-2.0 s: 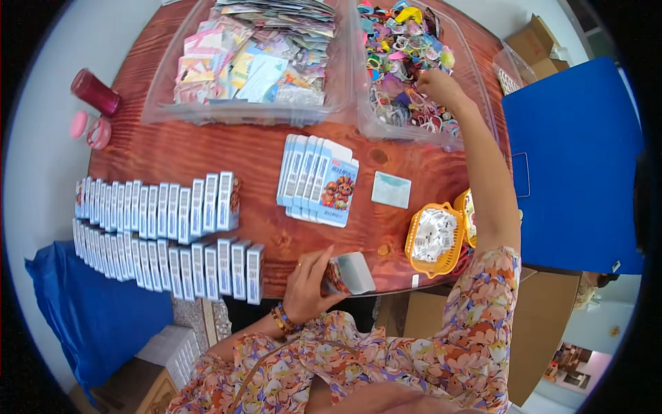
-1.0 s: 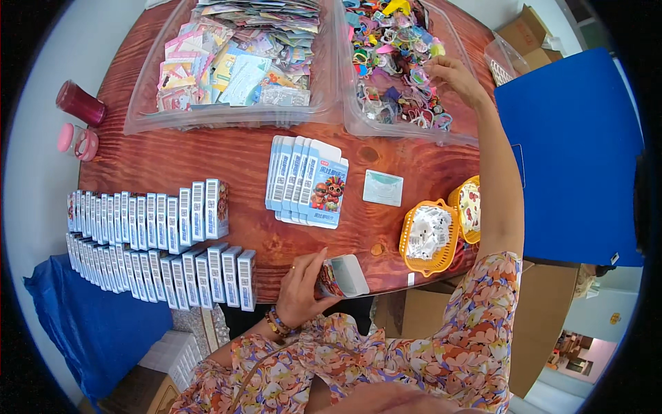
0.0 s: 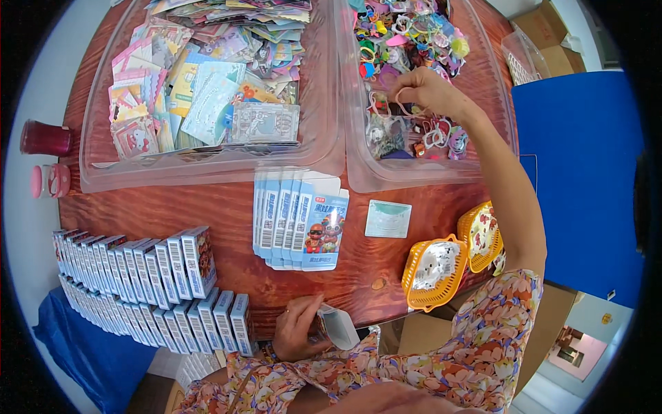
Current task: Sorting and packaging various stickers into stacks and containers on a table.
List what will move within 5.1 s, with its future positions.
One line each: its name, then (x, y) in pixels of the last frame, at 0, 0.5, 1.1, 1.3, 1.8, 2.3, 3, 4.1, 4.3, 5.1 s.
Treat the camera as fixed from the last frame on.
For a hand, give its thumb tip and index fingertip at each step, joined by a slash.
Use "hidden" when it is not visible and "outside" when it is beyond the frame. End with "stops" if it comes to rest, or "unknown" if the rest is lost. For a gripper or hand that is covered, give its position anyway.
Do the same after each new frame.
blue cartoon carton: (332, 325) (331, 324) (328, 316) (332, 298) (328, 294) (333, 298) (350, 303) (407, 287) (406, 285) (373, 287)
pale pink ring trinket: (410, 101) (394, 106) (419, 92) (435, 137) hidden hidden hidden hidden hidden hidden
small white packet: hidden hidden hidden hidden hidden hidden (434, 252) (441, 286) (437, 290) hidden
left hand: (335, 337)/(321, 296) (335, 335)/(318, 294) (330, 328)/(312, 288) (341, 319)/(314, 277) (338, 307)/(307, 276) (338, 315)/(316, 286) (350, 321)/(335, 289) (387, 301)/(401, 275) (388, 299)/(401, 273) (373, 304)/(361, 273)
right hand: (395, 101)/(390, 104) (392, 106)/(385, 99) (413, 90)/(409, 92) (432, 131)/(421, 124) (349, 305)/(348, 287) (409, 193)/(415, 182) (440, 256)/(440, 242) (450, 288)/(448, 278) (445, 292)/(442, 285) (483, 220)/(485, 213)

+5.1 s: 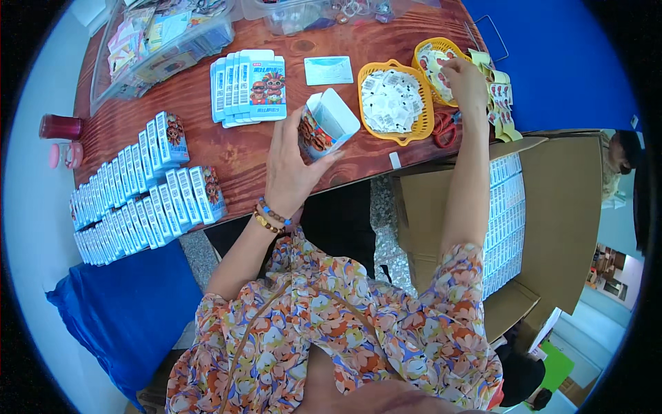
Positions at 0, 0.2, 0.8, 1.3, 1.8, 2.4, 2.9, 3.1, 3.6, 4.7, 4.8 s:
blue cartoon carton: (325, 125) (319, 132) (323, 131) (326, 130) (333, 122) (308, 118) (303, 162) (301, 176) (293, 187) stops
small cartoon sticker: hidden hidden hidden (460, 70) (355, 103) hidden hidden hidden hidden hidden hidden
right hand: (442, 66)/(445, 63) (443, 80)/(446, 75) (436, 76)/(447, 69) (460, 61)/(460, 64) (357, 102)/(355, 94) (320, 137)/(326, 109) (324, 151)/(316, 129) (320, 164)/(311, 142) (314, 159)/(303, 154) (318, 177)/(301, 157) (319, 174)/(305, 148)

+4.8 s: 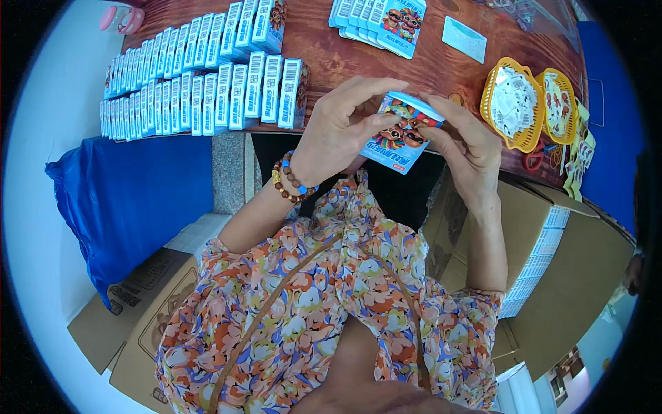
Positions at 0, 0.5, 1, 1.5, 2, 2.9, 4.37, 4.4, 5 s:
blue cartoon carton: (400, 132) (399, 139) (397, 141) (400, 147) (403, 148) (283, 35) (284, 24) stops
blue cartoon carton: (400, 25) (400, 25) (400, 25) (400, 25) (400, 25) (404, 20) (401, 89) (402, 92) (406, 133)
left hand: (394, 124)/(403, 87) (391, 129)/(409, 96) (394, 136)/(404, 101) (396, 138)/(402, 111) (398, 132)/(404, 100) (290, 9)/outside (399, 104)/(383, 57) (400, 104)/(385, 59) (396, 130)/(402, 91)
right hand: (431, 131)/(430, 99) (439, 131)/(426, 110) (433, 138)/(423, 116) (424, 149)/(420, 119) (432, 149)/(428, 127) (395, 51)/(394, 24) (423, 97)/(438, 71) (419, 99)/(434, 72) (434, 114)/(436, 103)

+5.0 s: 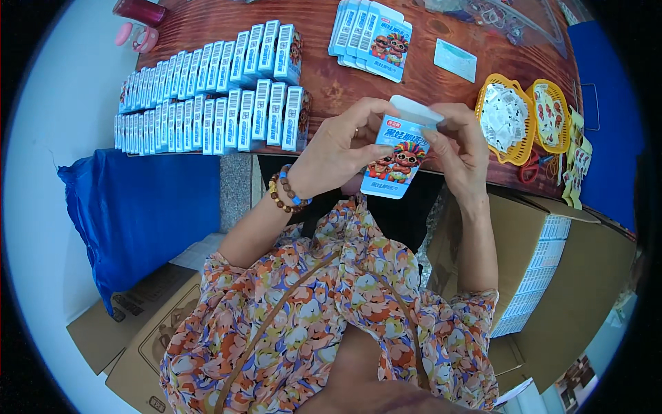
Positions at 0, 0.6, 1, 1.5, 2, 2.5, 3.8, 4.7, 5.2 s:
blue cartoon carton: (398, 153) (396, 163) (394, 159) (399, 166) (423, 138) (276, 89) (330, 46) (392, 110) (398, 145)
silvery sticker packet: hidden hidden hidden hidden hidden hidden outside (403, 106) (400, 160)
left hand: (390, 151)/(395, 114) (390, 159)/(388, 112) (391, 157)/(392, 102) (396, 162)/(403, 120) (391, 121)/(390, 83) (349, 120)/(277, 46) (356, 87)/(302, 28) (395, 144)/(370, 84) (388, 185)/(383, 120)
right hand: (425, 135)/(427, 124) (430, 137)/(419, 123) (430, 147)/(416, 125) (440, 153)/(429, 132) (452, 120)/(448, 98) outside outside outside outside

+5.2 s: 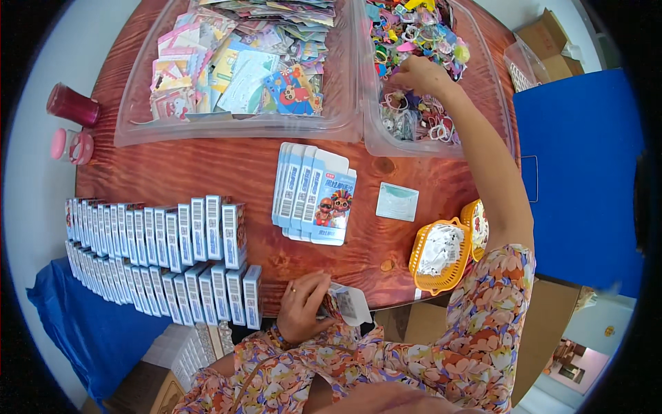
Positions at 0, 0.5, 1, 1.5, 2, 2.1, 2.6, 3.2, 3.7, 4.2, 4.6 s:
blue cartoon carton: (344, 305) (342, 306) (339, 299) (351, 277) (351, 281) (353, 281) (354, 285) (361, 282) (362, 279) (365, 283) (374, 283)
purple plastic toy: hidden (416, 94) (428, 74) (378, 273) (367, 285) (369, 286) (367, 287) (375, 289) (373, 283) hidden hidden
left hand: (336, 317)/(329, 277) (340, 318)/(328, 277) (338, 313)/(324, 272) (355, 295)/(331, 259) (353, 299)/(338, 260) (352, 300)/(340, 262) (350, 306)/(344, 267) (355, 301)/(347, 260) (360, 296)/(350, 259) (354, 296)/(360, 269) (370, 304)/(362, 263)
right hand: (400, 82)/(404, 80) (421, 90)/(423, 87) (444, 78)/(440, 77) (399, 278)/(394, 270) (390, 296)/(380, 290) (395, 294)/(386, 290) (386, 298)/(387, 296) (402, 295)/(385, 284) (400, 299)/(385, 285) (380, 307)/(363, 270) (434, 240)/(441, 235)

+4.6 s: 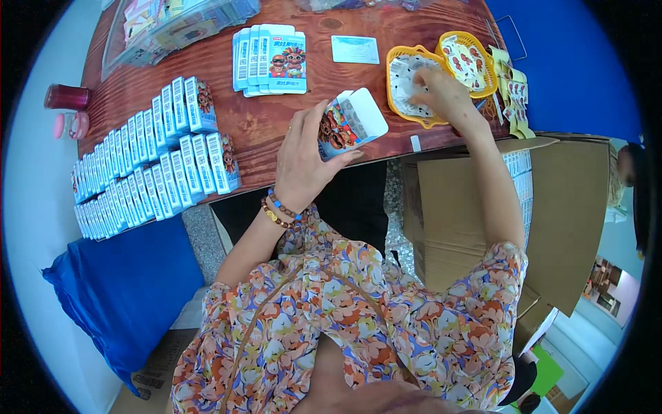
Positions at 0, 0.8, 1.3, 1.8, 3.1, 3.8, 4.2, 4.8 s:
blue cartoon carton: (349, 124) (356, 122) (362, 113) (374, 110) hidden (349, 114) (331, 105) (315, 91)
small white packet: hidden (430, 75) (435, 93) (407, 114) hidden hidden hidden hidden
small cartoon sticker: hidden hidden hidden hidden (476, 60) (374, 116) (337, 103) (323, 89)
left hand: (356, 154)/(325, 102) (362, 153)/(336, 99) (365, 144)/(339, 91) (374, 139)/(356, 88) unknown
right hand: (415, 89)/(421, 83) (435, 75)/(431, 77) (442, 86)/(439, 90) (412, 108)/(403, 104) (478, 62)/(477, 59) (373, 107)/(386, 95) (469, 48)/(471, 51) (337, 117)/(345, 93)

